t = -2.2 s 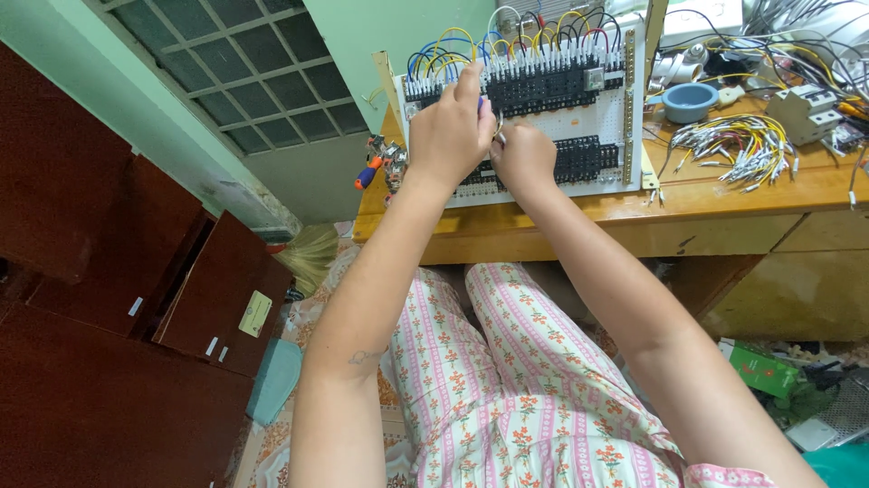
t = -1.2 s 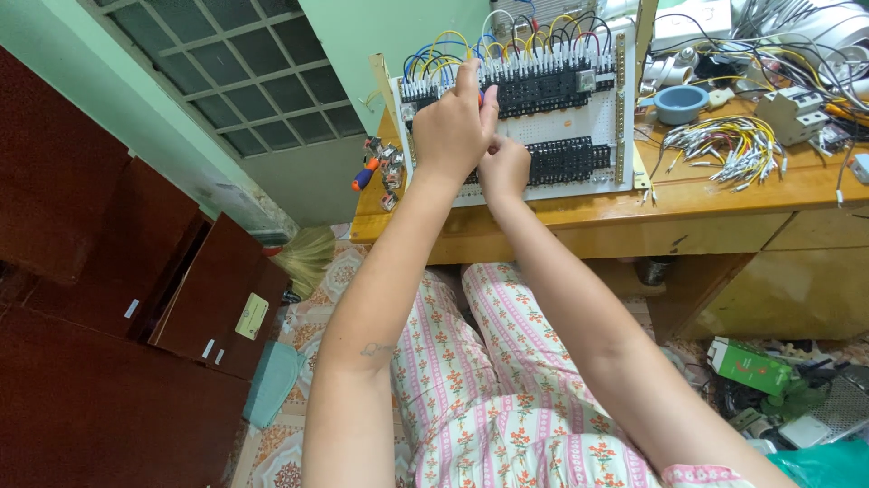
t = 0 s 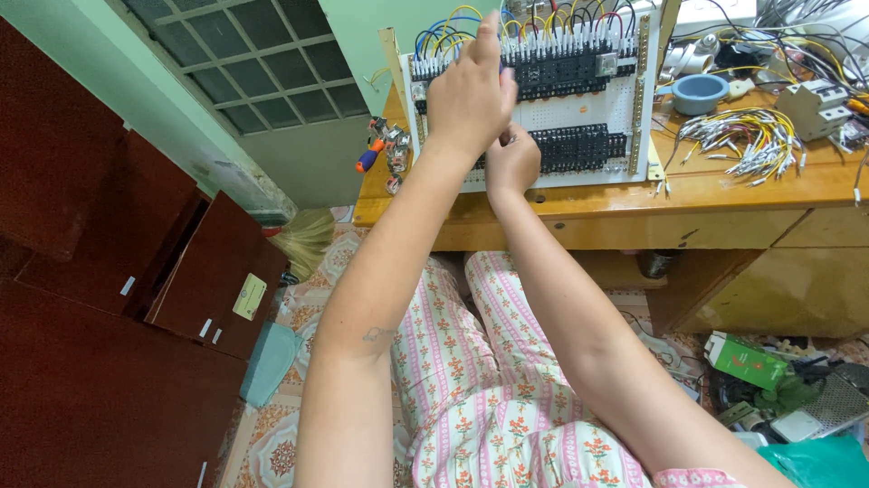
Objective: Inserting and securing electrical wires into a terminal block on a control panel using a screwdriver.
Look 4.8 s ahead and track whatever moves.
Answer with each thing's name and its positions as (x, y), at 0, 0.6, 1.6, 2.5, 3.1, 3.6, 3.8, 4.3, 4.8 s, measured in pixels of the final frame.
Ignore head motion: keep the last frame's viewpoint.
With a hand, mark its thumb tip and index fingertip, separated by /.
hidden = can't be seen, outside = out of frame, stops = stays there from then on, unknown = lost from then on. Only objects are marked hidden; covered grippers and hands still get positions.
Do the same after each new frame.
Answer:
purple and orange screwdriver: (501, 68) (498, 73) (487, 86) hidden hidden (467, 345) (464, 343) (489, 364) (495, 373)
short black wire: hidden (504, 126) (501, 127) (531, 276) (534, 344) (521, 325) (527, 306) (546, 324) (543, 345)
left hand: (506, 65)/(486, 22) (503, 60)/(485, 29) (486, 83)/(487, 47) (505, 295)/(511, 285) (501, 338)/(504, 334) (489, 328)/(488, 325) (490, 329)/(488, 338) (519, 356)/(518, 350) (523, 364)/(521, 358)
right hand: (492, 127)/(493, 139) (490, 124)/(496, 126) (493, 131)/(495, 140) (522, 283)/(516, 280) (532, 329)/(547, 270) (548, 338)/(528, 339) (555, 334)/(528, 337) (543, 351)/(532, 342) (551, 358)/(552, 358)

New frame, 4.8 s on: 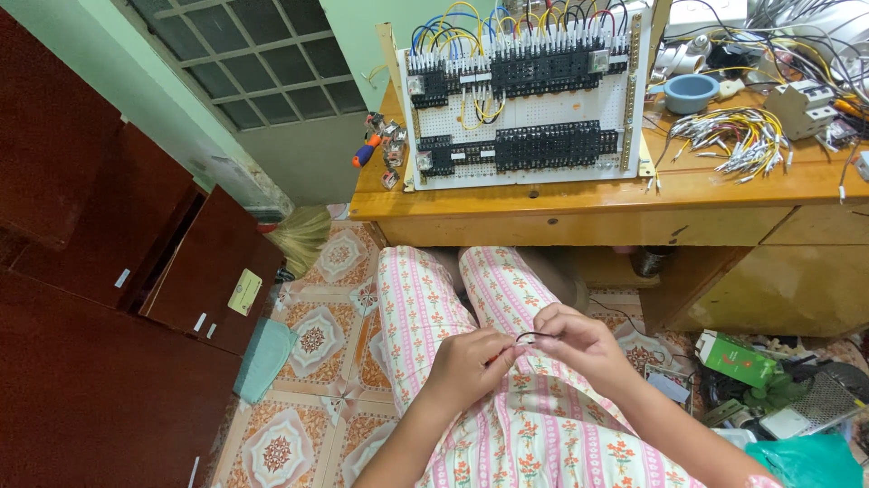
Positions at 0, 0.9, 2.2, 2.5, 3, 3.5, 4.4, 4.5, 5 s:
purple and orange screwdriver: (489, 361) (458, 328) (439, 329) (439, 328) (438, 328) (426, 345) (428, 291) (427, 256) (478, 92)
short black wire: (536, 333) (550, 315) (770, 107) (771, 109) hidden hidden hidden hidden hidden
left hand: (516, 352)/(514, 346) (483, 326)/(486, 302) (418, 311)/(417, 282) (419, 311)/(418, 283) (420, 299)/(425, 296) (412, 300)/(422, 306) (412, 286)/(402, 275) (409, 250)/(399, 244) (478, 101)/(463, 83)
right hand: (543, 347)/(545, 347) (560, 314)/(549, 312) (787, 112)/(780, 100) (787, 111)/(787, 105) (657, 95)/(646, 80) (511, 173)/(513, 124) (502, 157)/(512, 123) (503, 134)/(508, 118) (509, 109)/(514, 116)

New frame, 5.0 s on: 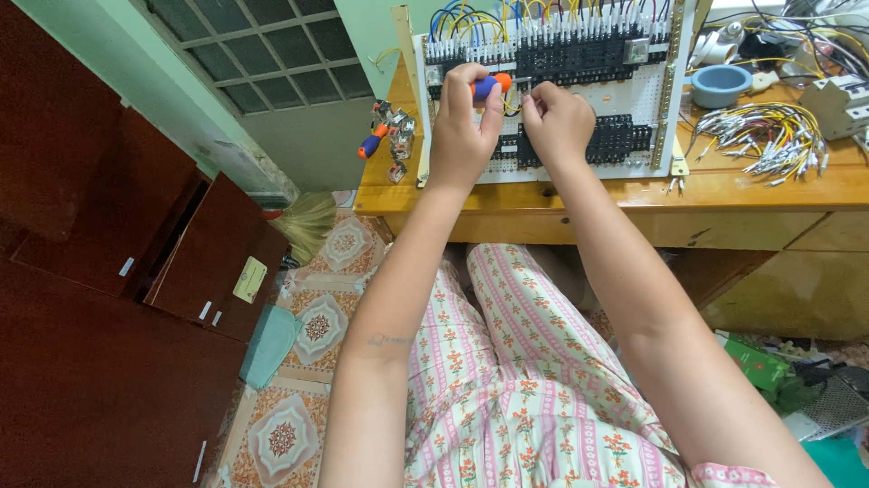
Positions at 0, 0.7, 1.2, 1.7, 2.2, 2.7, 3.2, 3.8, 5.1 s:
purple and orange screwdriver: (500, 83) hidden hidden (466, 55) (475, 66) (480, 69) (496, 72) (482, 84) (490, 301)
short yellow wire: (512, 113) hidden hidden (498, 120) (494, 121) (495, 123) (494, 121) (497, 122) (544, 277)
left hand: (499, 92)/(484, 72) (539, 68)/(535, 45) (525, 69)/(523, 42) (471, 60)/(468, 34) (472, 71)/(469, 47) (478, 74)/(478, 56) (503, 61)/(484, 45) (483, 74)/(480, 38) (520, 291)/(517, 290)
right hand: (530, 99)/(535, 106) (538, 85)/(537, 116) (528, 104)/(531, 118) (499, 134)/(504, 132) (498, 133)/(506, 135) (498, 134)/(503, 134) (497, 137)/(500, 133) (506, 137)/(498, 125) (569, 287)/(551, 290)

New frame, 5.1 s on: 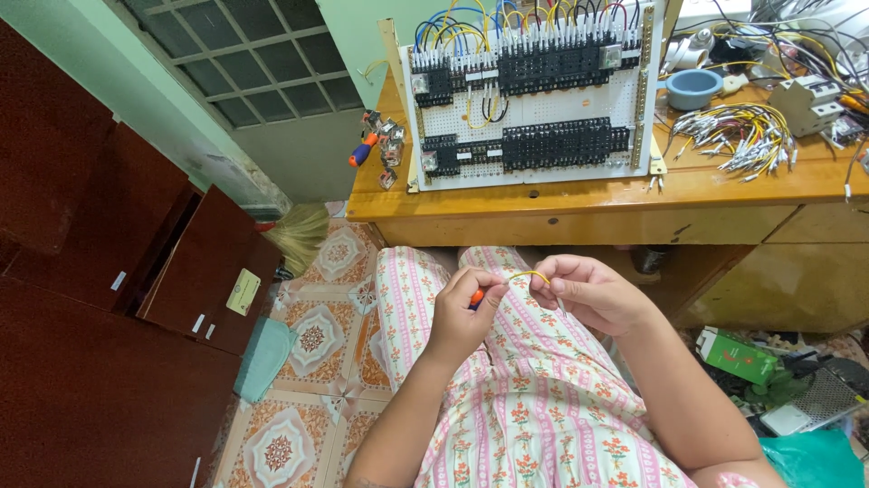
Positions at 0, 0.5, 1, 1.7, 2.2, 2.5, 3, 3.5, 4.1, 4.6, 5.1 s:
purple and orange screwdriver: (477, 297) (471, 290) (419, 292) (438, 268) (439, 83) (447, 78) (457, 77) (457, 78) (452, 77) (467, 82) (476, 79)
short yellow wire: (528, 272) (525, 258) (745, 109) hidden hidden hidden hidden hidden hidden hidden hidden
left hand: (505, 285)/(502, 285) (499, 284)/(495, 288) (396, 283)/(393, 267) (419, 245)/(423, 238) (438, 84)/(433, 73) (453, 74)/(449, 57) (456, 85)/(456, 66) (455, 85)/(452, 67) (451, 77)/(437, 47) (471, 85)/(462, 71) (479, 84)/(474, 68)
right hand: (552, 281)/(536, 284) (546, 266)/(537, 266) (754, 111)/(758, 99) (736, 77)/(731, 70) (468, 111)/(475, 102) (470, 115)/(476, 110) (474, 117)/(477, 115) (473, 116)/(477, 113) (478, 130)/(481, 129) (496, 138)/(494, 133) (495, 135)/(494, 132)

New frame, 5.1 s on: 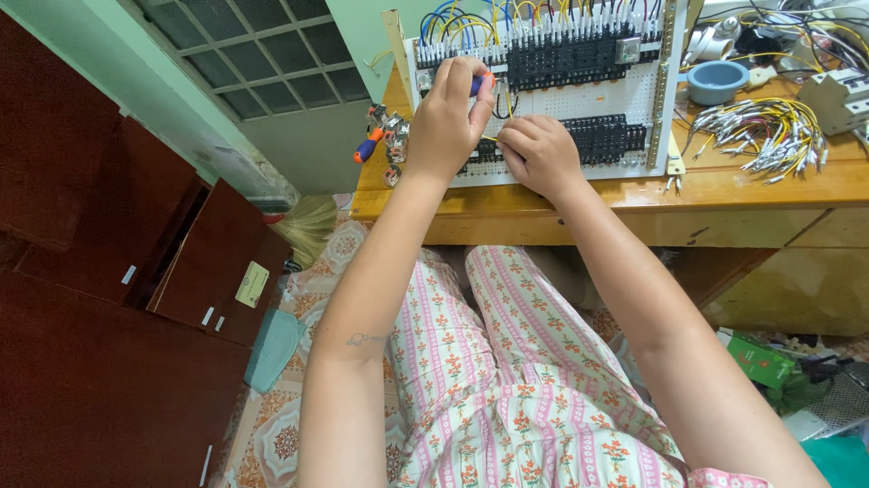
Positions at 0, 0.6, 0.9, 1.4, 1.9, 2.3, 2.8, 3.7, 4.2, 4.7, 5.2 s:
left hand: (485, 88)/(479, 72) (488, 85)/(486, 67) (486, 87)/(491, 55) (496, 72)/(486, 56) (489, 73)/(489, 40) (487, 82)/(490, 52) (489, 89)/(495, 61) (488, 83)/(493, 59) (485, 83)/(491, 55) (485, 86)/(490, 56) (486, 90)/(492, 58)

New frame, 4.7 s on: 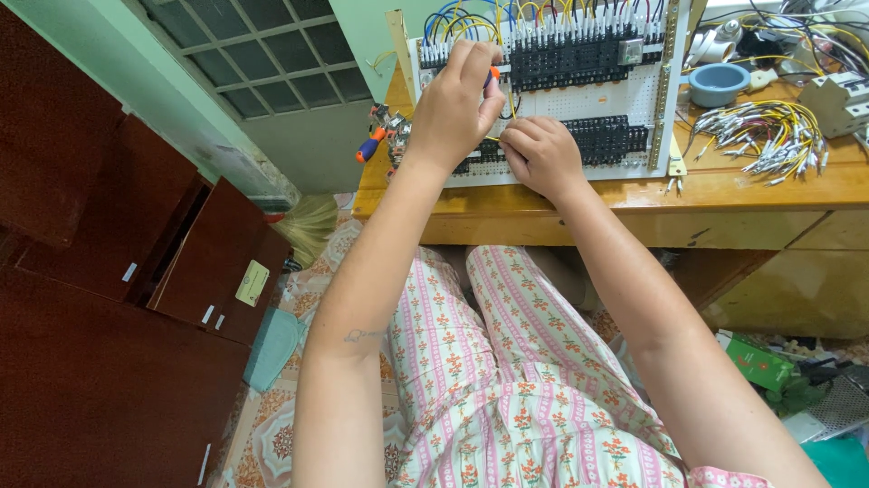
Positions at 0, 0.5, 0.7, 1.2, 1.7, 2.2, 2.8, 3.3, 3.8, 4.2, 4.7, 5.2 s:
short yellow wire: (493, 138) (495, 138) (496, 138) (501, 138) (494, 140) (495, 140) (494, 139) (494, 140) (494, 138) (496, 138) (513, 115) hidden
left hand: (489, 83)/(495, 52) (490, 87)/(496, 55) (494, 85)/(497, 54) (501, 101)/(516, 77) (494, 92)/(504, 68) (494, 91)/(502, 68) (494, 89)/(502, 66) (491, 88)/(500, 64) (489, 84)/(499, 62) (496, 94)/(508, 68) (509, 78)/(502, 48) (512, 69)/(497, 34)

